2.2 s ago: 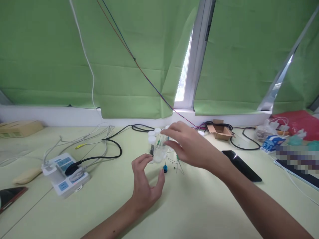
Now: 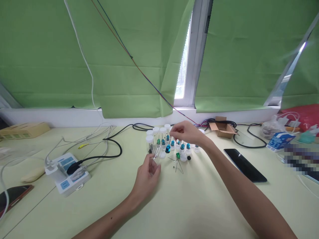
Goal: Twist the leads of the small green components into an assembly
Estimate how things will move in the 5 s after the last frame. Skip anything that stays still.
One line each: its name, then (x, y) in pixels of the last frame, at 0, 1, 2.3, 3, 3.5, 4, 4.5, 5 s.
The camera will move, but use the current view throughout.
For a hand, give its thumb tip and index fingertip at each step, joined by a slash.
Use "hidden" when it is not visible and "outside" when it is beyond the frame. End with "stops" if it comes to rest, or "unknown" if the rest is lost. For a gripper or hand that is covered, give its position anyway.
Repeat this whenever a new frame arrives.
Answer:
clear plastic vial: (156, 157) (160, 161) (159, 159) (159, 160) (159, 161) (157, 162) (161, 165) (161, 168)
blue component with wire leads: (168, 149) (164, 149) (158, 160) (158, 160) (158, 162) (155, 165) (158, 170) (158, 173)
left hand: (160, 164)/(158, 158) (163, 169)/(162, 163) (163, 167)/(161, 161) (158, 167)/(159, 161) (158, 169)/(159, 161) (157, 168)/(158, 160) (161, 171)/(162, 162) (161, 172)/(164, 165)
right hand: (171, 135)/(173, 139) (168, 129)/(170, 134) (162, 143)/(166, 145) (163, 143)/(169, 146) (162, 144)/(169, 147) (161, 149)/(166, 152) (168, 155)/(172, 156) (170, 161)/(175, 158)

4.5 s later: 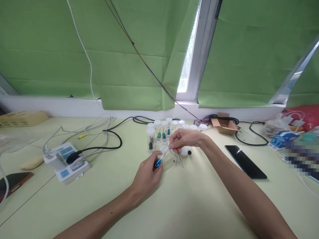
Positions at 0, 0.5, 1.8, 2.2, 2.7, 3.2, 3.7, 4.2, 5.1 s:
clear plastic vial: (160, 159) (161, 161) (157, 155) (158, 154) (157, 155) (158, 155) (161, 156) (163, 162) (167, 165)
blue component with wire leads: (158, 163) (158, 166) (156, 162) (156, 161) (156, 162) (155, 161) (157, 163) (159, 167) (161, 169)
left hand: (160, 164)/(162, 155) (161, 165)/(164, 158) (163, 161)/(160, 158) (163, 160)/(161, 158) (163, 160)/(160, 158) (161, 161)/(160, 158) (163, 163)/(162, 158) (164, 166)/(164, 162) (163, 172)/(167, 167)
right hand: (169, 149)/(173, 150) (171, 154)/(176, 152) (180, 153)/(175, 153) (176, 153)/(172, 154) (180, 149)/(175, 150) (180, 135)/(178, 139) (177, 141)/(178, 145) (167, 141)/(165, 143) (163, 146)/(158, 144)

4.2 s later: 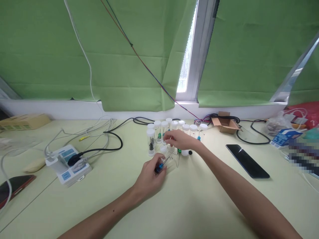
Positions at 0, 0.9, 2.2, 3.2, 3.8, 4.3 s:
clear plastic vial: (164, 163) (167, 165) (161, 155) (159, 159) (159, 160) (160, 157)
white vial cap: (163, 150) hidden (166, 142) (164, 145) stops
left hand: (164, 167)/(165, 163) (164, 173)/(167, 168) (164, 163)/(162, 159) (164, 163)/(160, 167) (165, 163)/(161, 167) (166, 161)/(163, 164)
right hand: (167, 141)/(165, 144) (164, 147)/(159, 144) (165, 146)/(161, 144) (161, 146)/(166, 149) stops

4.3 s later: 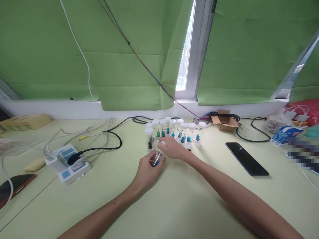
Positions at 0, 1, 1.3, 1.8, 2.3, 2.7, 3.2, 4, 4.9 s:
clear plastic vial: (158, 156) (160, 143) (159, 144) (159, 145) (160, 143) (157, 141) stops
blue component with wire leads: (156, 162) (160, 146) stops
white vial cap: (162, 143) (160, 132) stops
white-capped vial with a dark component: (150, 141) (145, 142) (145, 143) (149, 145) (150, 146) (154, 155) (157, 159) (151, 163) (150, 165)
left hand: (165, 159)/(161, 162) (151, 147)/(148, 146) (152, 147)/(149, 150) (154, 149)/(152, 152) (155, 149)/(152, 153) (157, 158)/(155, 160) (157, 165)/(154, 166) (157, 150)/(159, 159) (155, 148)/(157, 165)
right hand: (160, 144)/(167, 146) (154, 136)/(159, 134) (154, 136)/(156, 131) (156, 136)/(157, 133) (158, 138)/(159, 126) (154, 145)/(165, 151) (170, 143)/(173, 151) (176, 150)/(174, 153) (171, 149)/(174, 152)

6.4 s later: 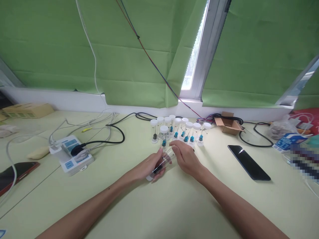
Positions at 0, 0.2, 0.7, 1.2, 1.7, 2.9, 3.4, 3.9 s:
white-capped vial with a dark component: (159, 165) (161, 167) (165, 163) (166, 163) (165, 162) (155, 142) (148, 137) (150, 139)
left hand: (163, 149)/(165, 170) (167, 152)/(165, 171) (169, 153)/(164, 168) (169, 154)/(163, 169) (169, 153)/(163, 167) (159, 144)/(159, 146) (153, 138)/(151, 135) (158, 144)/(148, 134)
right hand: (174, 146)/(169, 148) (174, 147)/(169, 148) (170, 147)/(169, 154) (173, 148)/(170, 155) (172, 147)/(169, 154) (174, 147)/(173, 138) (167, 154)/(166, 159) (163, 161)/(163, 169)

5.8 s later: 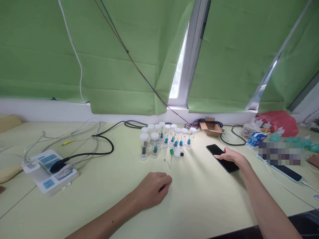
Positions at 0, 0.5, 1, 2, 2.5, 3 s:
right hand: (214, 156)/(221, 154) (217, 151)/(227, 154) (215, 146)/(226, 150) (215, 147)/(228, 151) (220, 153)/(229, 153) (221, 154)/(229, 153)

